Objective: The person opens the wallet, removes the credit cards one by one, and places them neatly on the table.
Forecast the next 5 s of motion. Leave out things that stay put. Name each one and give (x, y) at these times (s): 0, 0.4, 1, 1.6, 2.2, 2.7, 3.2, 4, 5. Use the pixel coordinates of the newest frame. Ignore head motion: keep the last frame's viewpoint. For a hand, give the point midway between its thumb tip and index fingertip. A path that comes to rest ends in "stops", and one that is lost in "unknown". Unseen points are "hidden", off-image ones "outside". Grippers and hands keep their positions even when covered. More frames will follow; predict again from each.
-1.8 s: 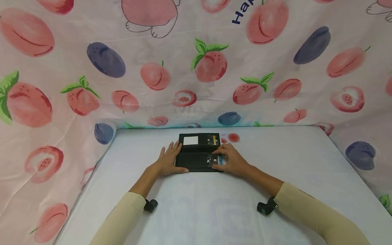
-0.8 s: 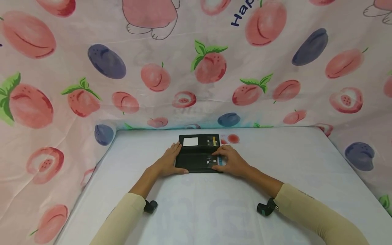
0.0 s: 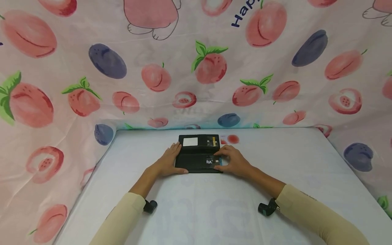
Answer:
black VIP card: (212, 161) (213, 161) (213, 161) (214, 161) (216, 161) (220, 159) (224, 155) (232, 148) (241, 143)
right hand: (215, 162) (217, 162) (217, 162) (218, 162) (220, 162) (224, 159) (229, 155) (237, 148) (245, 143)

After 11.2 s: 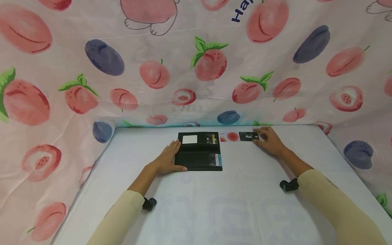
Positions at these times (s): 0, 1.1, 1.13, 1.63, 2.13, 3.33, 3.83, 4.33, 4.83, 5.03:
right hand: (254, 136) (249, 137) (249, 138) (242, 140) (236, 143) (221, 150) (214, 156) (214, 159) stops

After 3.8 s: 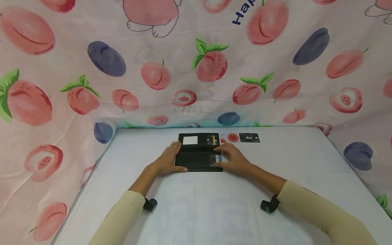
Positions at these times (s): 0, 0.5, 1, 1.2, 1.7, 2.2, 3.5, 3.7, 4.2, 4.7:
right hand: (215, 157) (214, 160) (214, 160) (214, 161) (215, 160) (217, 161) (220, 161) (218, 161) (219, 161) (222, 161)

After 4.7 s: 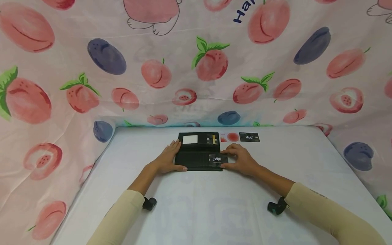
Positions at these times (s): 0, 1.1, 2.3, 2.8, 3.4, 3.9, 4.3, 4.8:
black VIP card: (218, 160) (225, 157) (239, 146) (243, 144) (250, 141) (254, 140) (257, 139) (259, 138)
right hand: (222, 160) (229, 157) (243, 146) (247, 143) (253, 141) (258, 139) (260, 138) (262, 138)

